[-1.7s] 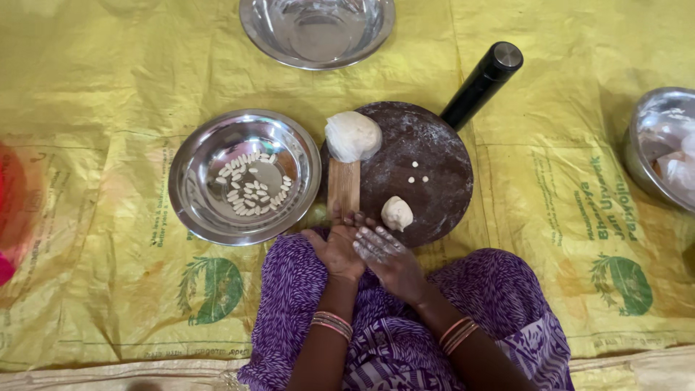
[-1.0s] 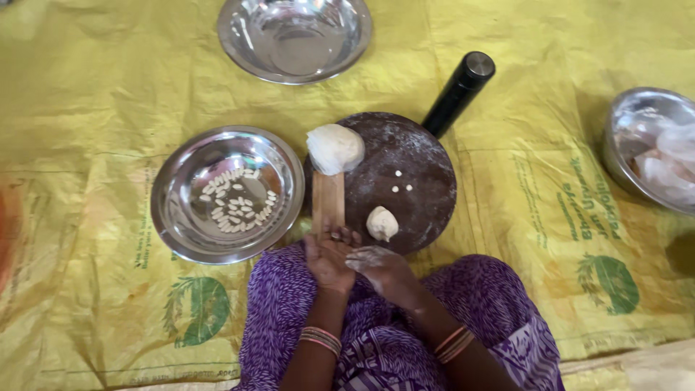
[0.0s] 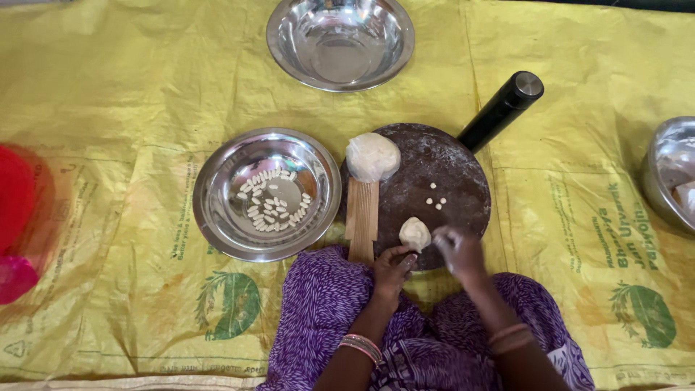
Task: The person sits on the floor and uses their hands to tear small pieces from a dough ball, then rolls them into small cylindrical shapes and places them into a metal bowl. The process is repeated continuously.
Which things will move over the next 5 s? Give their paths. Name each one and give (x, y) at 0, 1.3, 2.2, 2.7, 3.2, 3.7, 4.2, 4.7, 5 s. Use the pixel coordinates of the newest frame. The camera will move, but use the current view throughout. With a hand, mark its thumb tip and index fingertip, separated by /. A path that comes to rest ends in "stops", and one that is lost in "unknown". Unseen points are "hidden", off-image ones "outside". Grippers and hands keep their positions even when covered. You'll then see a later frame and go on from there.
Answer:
left hand: (414, 257)/(409, 249) (410, 264)/(405, 246) (402, 256)/(406, 244) (406, 259)/(411, 247) (407, 254)/(411, 243) (421, 263)/(421, 248) (416, 259)/(418, 252) (421, 262)/(421, 254) (421, 262)/(424, 255)
right hand: (436, 236)/(436, 232) (417, 260)/(426, 250) (421, 256)/(425, 250) (421, 256)/(423, 248) (429, 249)/(428, 250) (441, 251)/(436, 248) (433, 256)/(424, 257) (427, 262)/(426, 255) (422, 263)/(418, 258)

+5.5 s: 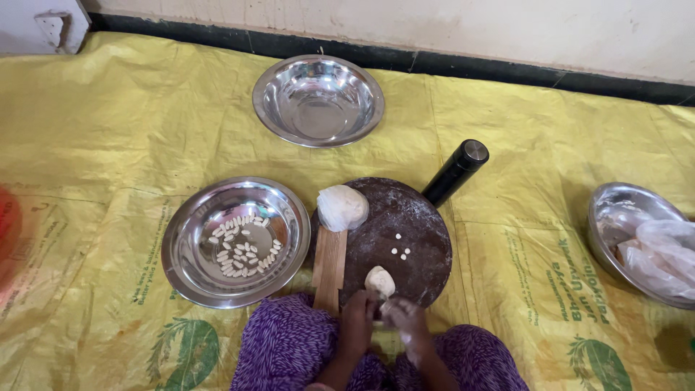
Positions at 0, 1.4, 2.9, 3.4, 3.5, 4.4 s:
small dough lump: (379, 282) (366, 254) stops
left hand: (373, 304)/(370, 299) (367, 299)/(370, 290) (379, 369)/(373, 369) (396, 366)/(388, 357) (415, 366)/(409, 360) (397, 379)/(394, 372)
right hand: (387, 307)/(384, 306) (410, 303)/(409, 297) (453, 296)/(444, 291) (432, 309)/(432, 301) (458, 328)/(455, 320) (436, 320)/(445, 315)

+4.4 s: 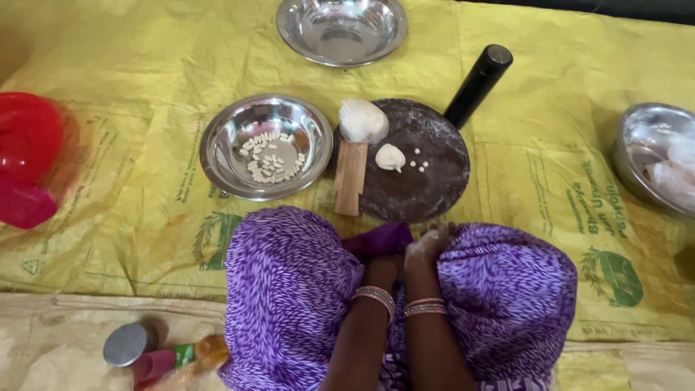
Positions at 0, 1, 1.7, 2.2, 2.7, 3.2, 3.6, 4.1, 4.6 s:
tiny dough pellet: hidden hidden (443, 190) (380, 172) hidden hidden hidden hidden hidden
left hand: (400, 272)/(398, 268) (399, 257)/(396, 246) (398, 256)/(389, 250) (339, 155)/(382, 156) (333, 161)/(378, 148) (326, 148)/(359, 133) (322, 153)/(365, 141) (348, 157)/(381, 145) (348, 160)/(375, 153)
right hand: (438, 226)/(447, 223) (481, 198)/(491, 190) (450, 184)/(440, 183) (384, 172)/(383, 164) (369, 185)/(367, 171) (352, 197)/(346, 175) (342, 202)/(337, 174) (355, 191)/(363, 160) (358, 169)/(364, 144)

